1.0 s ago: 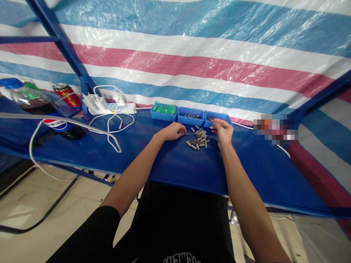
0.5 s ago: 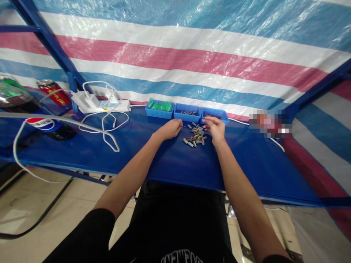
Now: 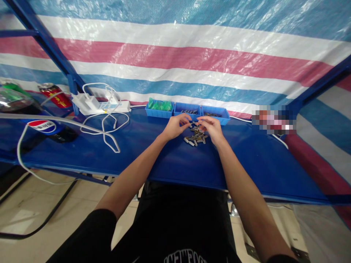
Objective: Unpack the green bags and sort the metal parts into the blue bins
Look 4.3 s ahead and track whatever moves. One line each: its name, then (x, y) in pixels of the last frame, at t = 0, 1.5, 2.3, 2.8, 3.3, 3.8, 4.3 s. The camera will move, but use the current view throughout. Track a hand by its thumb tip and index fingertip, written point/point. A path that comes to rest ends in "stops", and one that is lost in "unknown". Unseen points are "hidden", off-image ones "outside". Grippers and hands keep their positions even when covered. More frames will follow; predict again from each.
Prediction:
small dark metal pin: hidden hidden hidden (188, 129) (186, 128) (192, 123) (192, 121)
left hand: (191, 125)/(191, 121) (188, 132)/(191, 132) (188, 133)/(191, 133) (185, 130)/(190, 129) (184, 128)/(186, 130) (190, 124)/(191, 120) (190, 121)/(189, 117)
right hand: (199, 121)/(197, 119) (207, 116)/(209, 111) (206, 116)/(206, 114) (204, 117)/(204, 115) (203, 118)/(203, 115) (200, 121)/(199, 119) (198, 123)/(196, 120)

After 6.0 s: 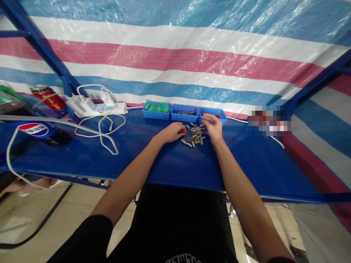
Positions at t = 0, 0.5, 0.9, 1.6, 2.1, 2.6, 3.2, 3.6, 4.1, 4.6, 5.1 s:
small dark metal pin: hidden (184, 129) (191, 124) (187, 122) (189, 122) (190, 124) (205, 115) hidden hidden hidden hidden
left hand: (184, 134)/(185, 135) (183, 130)/(185, 132) (190, 125)/(186, 124) (187, 121)/(184, 122) (188, 122)/(182, 119) (190, 127)/(186, 120) (188, 132)/(196, 132) (188, 132)/(191, 131) (188, 127)/(189, 128) (188, 120)/(186, 126) (188, 123)/(188, 124)
right hand: (202, 120)/(203, 115) (201, 121)/(202, 116) (197, 122)/(197, 119) (194, 124)/(193, 122) (193, 125)/(192, 121) (192, 126)/(192, 124) (205, 118)/(208, 111) (205, 120)/(207, 113) (204, 119)/(204, 116) (198, 120)/(196, 120) (193, 124)/(192, 122)

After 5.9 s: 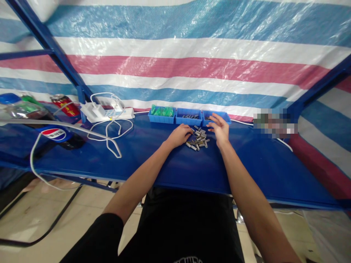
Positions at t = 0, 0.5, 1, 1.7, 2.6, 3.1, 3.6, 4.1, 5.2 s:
left hand: (191, 134)/(193, 135) (188, 132)/(192, 131) (191, 124)/(188, 121) (194, 130)/(192, 122) (190, 135)/(193, 137) (192, 132)/(194, 131) (194, 127)/(191, 123) stops
right hand: (209, 123)/(211, 114) (207, 124)/(207, 118) (199, 127)/(198, 124) (197, 128)/(196, 127) (206, 123)/(208, 117) (204, 123)/(206, 118) (198, 128)/(197, 124) (198, 127)/(197, 126) (201, 125)/(201, 122)

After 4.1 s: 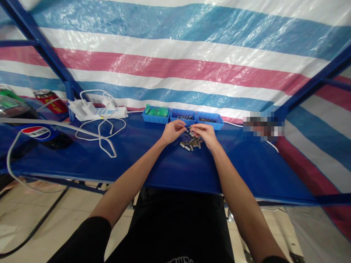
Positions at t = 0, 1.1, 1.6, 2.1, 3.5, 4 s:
right hand: (192, 128)/(191, 127) (195, 126)/(195, 122) (192, 129)/(191, 126) (193, 127)/(192, 126) (196, 125)/(197, 121) (192, 128)/(192, 124)

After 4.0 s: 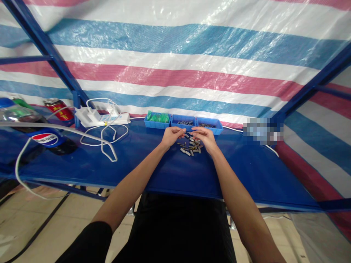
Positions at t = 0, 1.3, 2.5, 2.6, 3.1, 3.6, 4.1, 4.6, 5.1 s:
small dark metal pin: hidden (185, 143) (187, 134) (187, 133) (192, 131) hidden hidden hidden hidden
small dark metal pin: hidden hidden hidden hidden hidden (183, 139) (188, 134) (187, 134) (191, 132)
left hand: (188, 130)/(185, 133) (184, 144)/(185, 144) (186, 132)/(184, 131) (187, 132)/(185, 131) (184, 142)/(184, 138) (183, 140)/(184, 140) (188, 137)/(185, 133) (188, 132)/(186, 132) (187, 135)/(187, 134)
right hand: (192, 134)/(192, 130) (200, 130)/(201, 124) (189, 136)/(189, 132) (189, 137)/(188, 133) (194, 131)/(195, 129) (200, 130)/(200, 124) (191, 134)/(190, 130) (189, 136)/(189, 133) (194, 131)/(194, 130)

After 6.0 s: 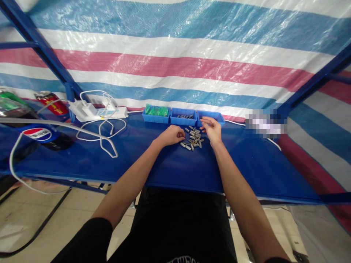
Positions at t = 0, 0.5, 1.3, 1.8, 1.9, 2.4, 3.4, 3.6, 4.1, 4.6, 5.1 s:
small dark metal pin: (184, 137) (185, 130) (188, 127) (189, 128) (191, 127) hidden hidden hidden hidden hidden hidden
small dark metal pin: hidden hidden hidden hidden hidden hidden (189, 136) (190, 135) (189, 132) (187, 127) (188, 128)
left hand: (185, 139)/(185, 139) (184, 130)/(186, 132) (189, 127)/(187, 125) (190, 128)/(187, 128) (189, 129)/(187, 129) (189, 140)/(194, 143) (187, 138)/(190, 139) (189, 135)/(191, 135) (190, 132)/(188, 132) (187, 126)/(184, 126) (187, 125)/(186, 131)
right hand: (202, 123)/(202, 118) (200, 122)/(200, 119) (192, 129)/(191, 124) (191, 129)/(191, 128) (194, 126)/(194, 125) (203, 123)/(203, 118) (201, 123)/(201, 119) (201, 123)/(201, 120) (200, 123)/(201, 121) (197, 125)/(197, 122) (193, 128)/(191, 123)

